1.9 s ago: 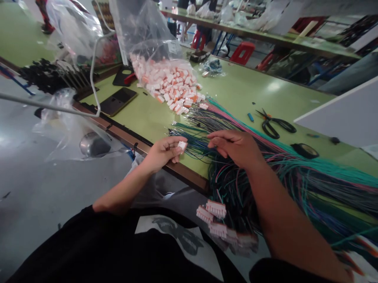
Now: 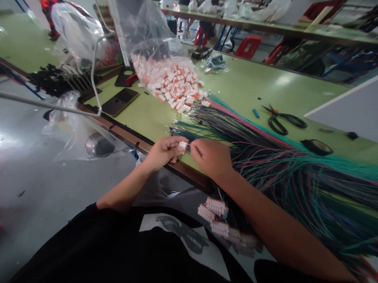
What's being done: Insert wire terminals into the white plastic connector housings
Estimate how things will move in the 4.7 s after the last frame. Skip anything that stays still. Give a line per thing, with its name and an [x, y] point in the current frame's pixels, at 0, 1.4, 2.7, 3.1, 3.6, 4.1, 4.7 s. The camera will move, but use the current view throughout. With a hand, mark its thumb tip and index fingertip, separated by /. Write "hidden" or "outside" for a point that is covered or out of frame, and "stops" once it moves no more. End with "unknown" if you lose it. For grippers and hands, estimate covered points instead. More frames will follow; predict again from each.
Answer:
pink wire: [191, 145] [200, 150] [199, 149] [197, 147] [197, 150] hidden hidden
green wire: hidden [275, 128] [276, 126] [226, 133] [214, 143] [198, 142] [196, 147]
right hand: [196, 145]/[193, 153] [275, 129]/[270, 131] [276, 130]/[274, 124] [229, 134]/[223, 133] [214, 143]/[213, 142] [198, 143]/[192, 145] [200, 147]/[195, 151]

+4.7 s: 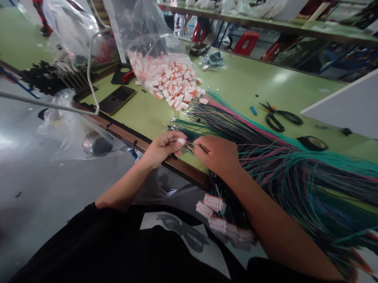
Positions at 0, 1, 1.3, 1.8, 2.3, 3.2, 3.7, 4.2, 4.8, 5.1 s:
white connector housing with wires: [181, 141] [185, 146] [185, 146] [203, 121] [217, 111] [269, 110] [256, 108] [249, 108] [261, 112] [262, 113]
black tape roll: [313, 143] [313, 143] [313, 143] [313, 143] [313, 143] [313, 143] [313, 143] [284, 121] [249, 131] [248, 133]
left hand: [187, 144]/[185, 139] [192, 149]/[187, 145] [192, 149]/[188, 145] [207, 122]/[210, 117] [222, 130]/[213, 143] [245, 130]/[245, 129] [236, 127]/[233, 125] [234, 127]/[232, 122] [236, 134]/[238, 128] [242, 129]/[239, 129]
right hand: [198, 145]/[193, 148] [194, 148]/[190, 152] [195, 147]/[192, 152] [200, 141]/[203, 150] [211, 135]/[209, 144] [259, 117]/[264, 113] unknown

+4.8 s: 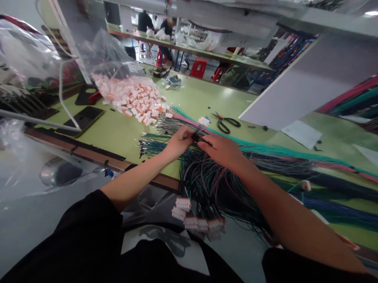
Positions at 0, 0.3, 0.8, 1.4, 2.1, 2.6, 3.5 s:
black tape roll: [200, 137] [200, 138] [201, 144] [198, 141] [190, 124] [181, 125] hidden
right hand: [198, 141]/[206, 149] [198, 143]/[203, 149] [202, 126]/[201, 127] [197, 125]/[200, 126] [190, 132]/[184, 130] [187, 135]/[184, 128] [189, 138]/[191, 122]

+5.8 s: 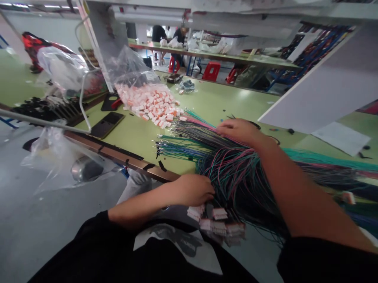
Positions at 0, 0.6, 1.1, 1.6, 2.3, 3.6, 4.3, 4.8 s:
white connector housing with wires: [220, 213] [194, 196] stops
white and orange connector housing: hidden hidden hidden [146, 136] [156, 149] [165, 152] [162, 161] [162, 161]
dark green wire: hidden hidden hidden [173, 150] [169, 150] [173, 158] [176, 170] [178, 169]
left hand: [213, 197]/[211, 197] [175, 162]/[183, 163] [162, 126]/[163, 123] [148, 133]/[149, 132] [158, 149]/[157, 144] [168, 153]/[166, 151] [163, 166]/[165, 158] [163, 166]/[165, 158]
right hand: [217, 129]/[215, 133] [177, 155]/[176, 154] [180, 154]/[176, 153] [179, 154]/[176, 154] [171, 155]/[167, 150] [173, 157]/[175, 164] [192, 148]/[188, 150] [192, 150]/[190, 152]

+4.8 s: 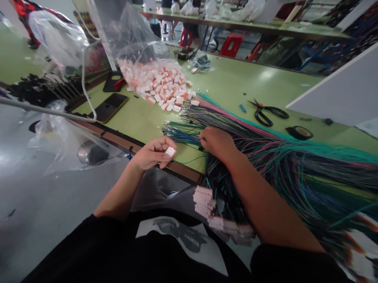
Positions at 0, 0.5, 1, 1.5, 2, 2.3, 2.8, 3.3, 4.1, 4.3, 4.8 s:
white and orange connector housing: [170, 152] [171, 151] [173, 142] [173, 142] [175, 142] [175, 143] [176, 144] [176, 148] [177, 153] [177, 151] [176, 145]
dark green wire: [188, 162] [188, 162] [185, 152] hidden hidden hidden hidden hidden hidden hidden hidden
blue wire: [200, 139] [197, 139] [183, 143] [184, 144] [184, 147] [182, 147] [182, 147] [183, 151] [191, 156] [191, 156] hidden
gray wire: hidden hidden hidden hidden hidden hidden hidden hidden [207, 131] [210, 128] [187, 133]
left hand: [171, 157]/[174, 148] [173, 156]/[174, 147] [176, 147]/[175, 138] [177, 146]/[175, 137] [180, 146]/[176, 138] [182, 148]/[176, 140] [183, 149]/[177, 140] [182, 154]/[177, 144] [181, 158]/[178, 149] [181, 158]/[179, 148] [182, 149]/[177, 141]
right hand: [204, 140]/[201, 142] [200, 138]/[201, 142] [185, 143]/[181, 147] [188, 145]/[184, 148] [188, 146]/[187, 152] [185, 148]/[184, 153] [183, 148]/[182, 153] [184, 153]/[183, 157] [211, 134]/[206, 136] [213, 131]/[208, 132] [190, 135]/[186, 133]

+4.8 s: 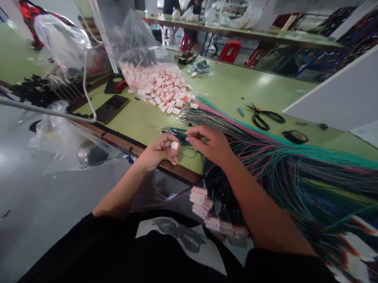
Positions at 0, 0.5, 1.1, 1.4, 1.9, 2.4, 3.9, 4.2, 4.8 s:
gray wire: [186, 135] [186, 146] [185, 148] [181, 151] [189, 158] [188, 153] hidden hidden hidden
gray wire: hidden hidden hidden hidden [211, 130] [214, 123] [181, 146] [183, 146] hidden
left hand: [180, 150]/[176, 142] [179, 150]/[174, 142] [182, 150]/[174, 143] [183, 154]/[175, 145] [180, 160]/[176, 150] [180, 154]/[176, 146] [181, 150]/[175, 142] [183, 149]/[177, 142] [180, 153]/[174, 146]
right hand: [189, 137]/[185, 135] [190, 148]/[189, 152] [188, 149]/[188, 155] [182, 152]/[185, 158] [214, 131]/[210, 134] [214, 127]/[209, 126] [182, 147]/[182, 151] [185, 147]/[184, 152] [222, 124]/[218, 125]

